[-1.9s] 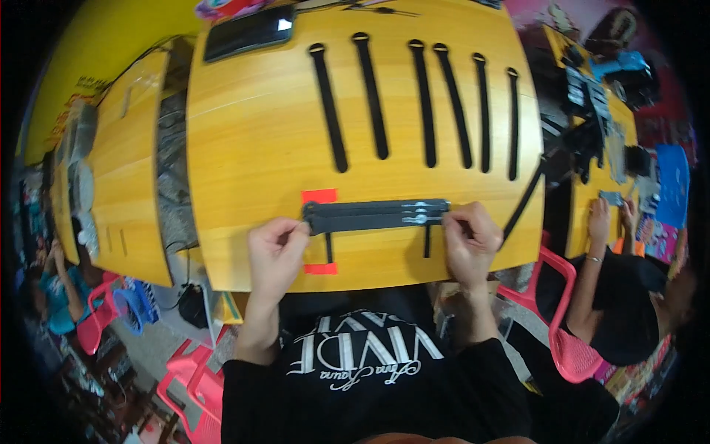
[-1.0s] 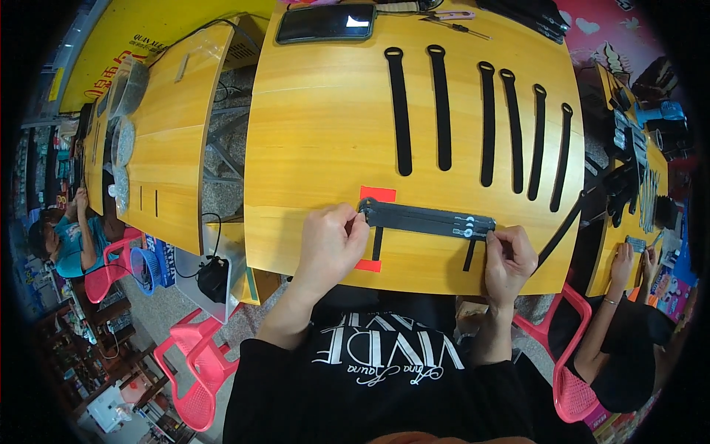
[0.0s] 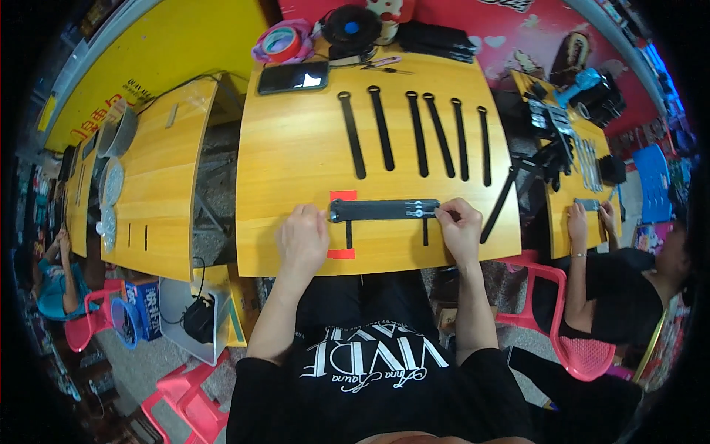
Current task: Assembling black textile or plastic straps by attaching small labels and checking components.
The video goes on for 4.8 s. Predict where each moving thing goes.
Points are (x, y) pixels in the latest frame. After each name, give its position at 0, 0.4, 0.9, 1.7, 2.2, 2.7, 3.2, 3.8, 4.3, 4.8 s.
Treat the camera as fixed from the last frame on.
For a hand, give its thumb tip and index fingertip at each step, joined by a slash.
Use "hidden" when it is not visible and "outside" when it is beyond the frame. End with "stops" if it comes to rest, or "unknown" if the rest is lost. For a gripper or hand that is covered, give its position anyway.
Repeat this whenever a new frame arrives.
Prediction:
black hook-and-loop strap with white logo: (353, 134) (353, 134) (353, 134) (353, 136) (313, 166) (371, 242) (388, 234) (387, 229) (389, 221) (387, 222)
left hand: (328, 220)/(321, 221) (349, 240)/(349, 209) (340, 235)/(326, 203) (352, 163)/(353, 154) (334, 163)/(331, 151) (376, 254)/(378, 245) (355, 242)/(356, 243) (338, 228)/(342, 228) (335, 225)/(336, 229) (332, 227)/(334, 231)
right hand: (442, 211)/(444, 211) (368, 252)/(381, 219) (427, 238)/(441, 213) (414, 233)/(418, 215) (371, 244)/(371, 223) (409, 244)/(404, 243) (437, 243)/(436, 239) (439, 238)/(437, 233) (444, 222)/(442, 220) (443, 223)/(446, 223)

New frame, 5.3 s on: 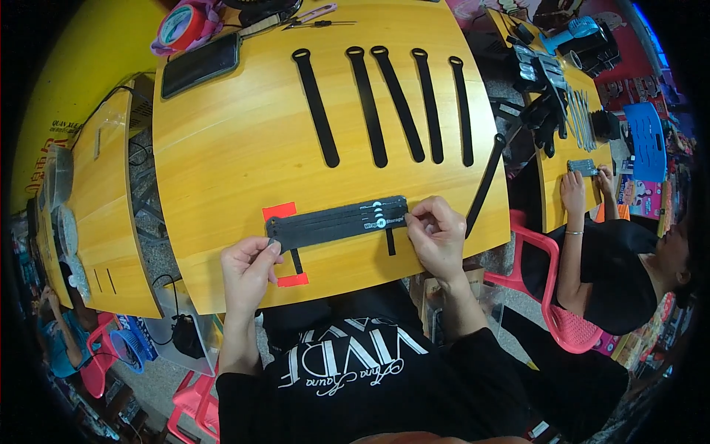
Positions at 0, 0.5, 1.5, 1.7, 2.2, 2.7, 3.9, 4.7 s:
thin metal tool with black middle: (322, 23) (322, 23) (322, 23) (322, 23) (322, 23) (322, 23) (600, 197) (367, 68)
left hand: (275, 244)/(279, 248) (274, 243)/(278, 247) (283, 242)/(277, 258) (282, 241)/(276, 258) (274, 244)/(263, 258) (318, 260)/(279, 210) (291, 242)/(257, 205) (290, 253)/(261, 230)
right hand: (409, 216)/(415, 218) (408, 213)/(413, 216) (416, 211)/(420, 216) (416, 211)/(422, 215) (415, 207)/(421, 210) (388, 233)/(404, 195) (584, 191)/(578, 183) (375, 72)/(369, 66)

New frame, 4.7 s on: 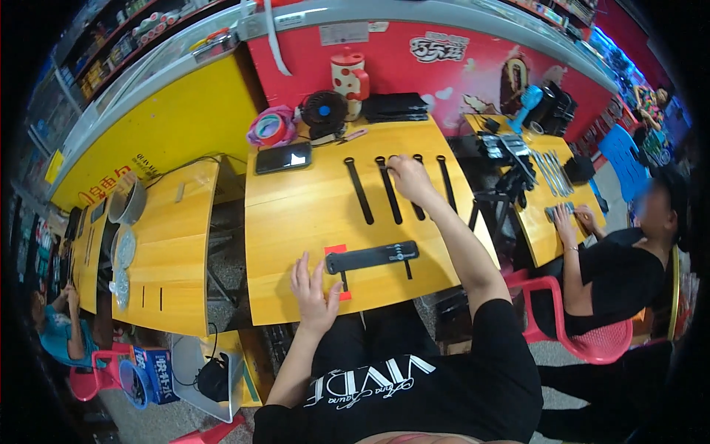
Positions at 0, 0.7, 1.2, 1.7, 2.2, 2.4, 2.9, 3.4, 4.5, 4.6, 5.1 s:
black hook-and-loop strap with white logo: (359, 190) (355, 192) (348, 300) (377, 272) (375, 264) stops
thin metal tool with black middle: (388, 168) (365, 146) stops
left hand: (339, 284)/(322, 262) (339, 287)/(325, 268) (334, 310)/(334, 296) (338, 280)/(340, 276) (331, 277)/(331, 271) stops
right hand: (394, 171)/(390, 168) (362, 219)/(361, 213) (375, 308)/(364, 297) (418, 269)/(416, 264) (421, 260)/(418, 257) (422, 260)/(422, 260) stops

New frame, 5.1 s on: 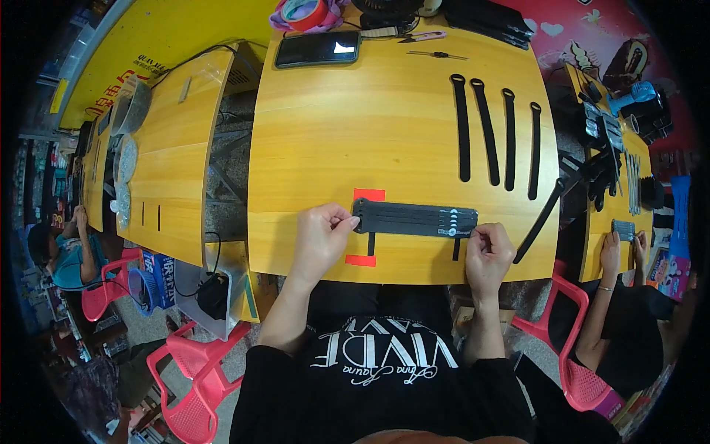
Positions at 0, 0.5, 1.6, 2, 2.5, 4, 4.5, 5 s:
black hook-and-loop strap with white logo: (463, 127) (463, 127) (396, 244) (406, 257) (417, 295) (412, 238) stops
left hand: (355, 219)/(348, 223) (379, 252)/(368, 202) (355, 238)/(365, 213) (392, 283)/(398, 257) (405, 291)/(415, 278) (355, 234)/(356, 220) stops
right hand: (479, 233)/(479, 234) (465, 235)/(477, 219) (418, 272)/(421, 260) (441, 300)/(443, 292) (454, 323)/(456, 320) (472, 242)/(475, 239) stops

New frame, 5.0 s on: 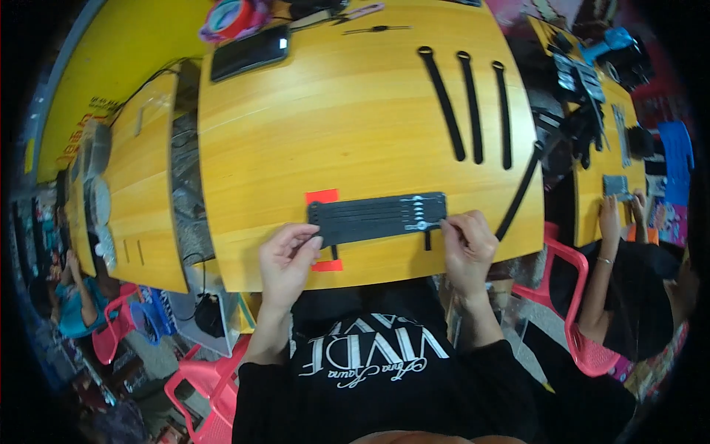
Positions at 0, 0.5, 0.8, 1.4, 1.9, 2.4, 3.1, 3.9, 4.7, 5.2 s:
black hook-and-loop strap with white logo: (380, 232) (381, 229) (381, 228) (382, 228) (381, 228) (382, 226) (363, 231) (325, 272) (299, 169) (383, 242)
left hand: (317, 241)/(315, 229) (319, 235)/(313, 229) (320, 233)/(312, 228) (321, 233)/(311, 224) (316, 233)/(306, 233) (350, 231)/(355, 211) (416, 237)/(440, 191) (312, 287)/(326, 284) (240, 213)/(251, 215) (320, 245)/(323, 238)
right hand: (448, 222)/(450, 224) (450, 221)/(453, 223) (450, 221)/(454, 223) (451, 222)/(452, 221) (449, 221)/(451, 220) (450, 221)/(452, 219) (439, 234)/(443, 232) (330, 314)/(328, 323) (381, 143)/(384, 103) (457, 241)/(457, 240)

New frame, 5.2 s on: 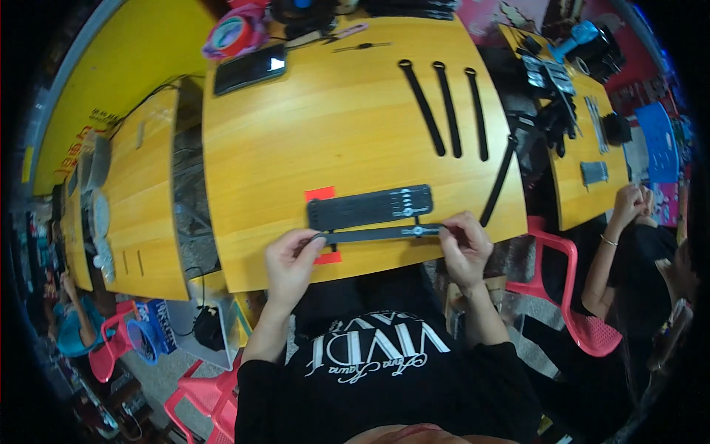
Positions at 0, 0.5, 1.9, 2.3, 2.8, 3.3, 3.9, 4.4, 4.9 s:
black hook-and-loop strap with white logo: (379, 234) (376, 226) (376, 225) (376, 223) (377, 224) (380, 222) (455, 239) (422, 259) (377, 233)
left hand: (322, 240)/(324, 234) (316, 239)/(317, 234) (312, 235)/(312, 238) (324, 236)/(313, 233) (330, 238)/(318, 226) (337, 249)/(331, 248) (481, 331)/(470, 324) (360, 265)/(363, 260) (323, 241)/(320, 233)
right hand: (447, 230)/(447, 228) (443, 218)/(446, 221) (444, 212)/(445, 218) (446, 213)/(446, 218) (446, 213)/(446, 218) (445, 212)/(447, 218) (468, 257)/(464, 250) (489, 283)/(477, 255) (438, 232)/(434, 226)

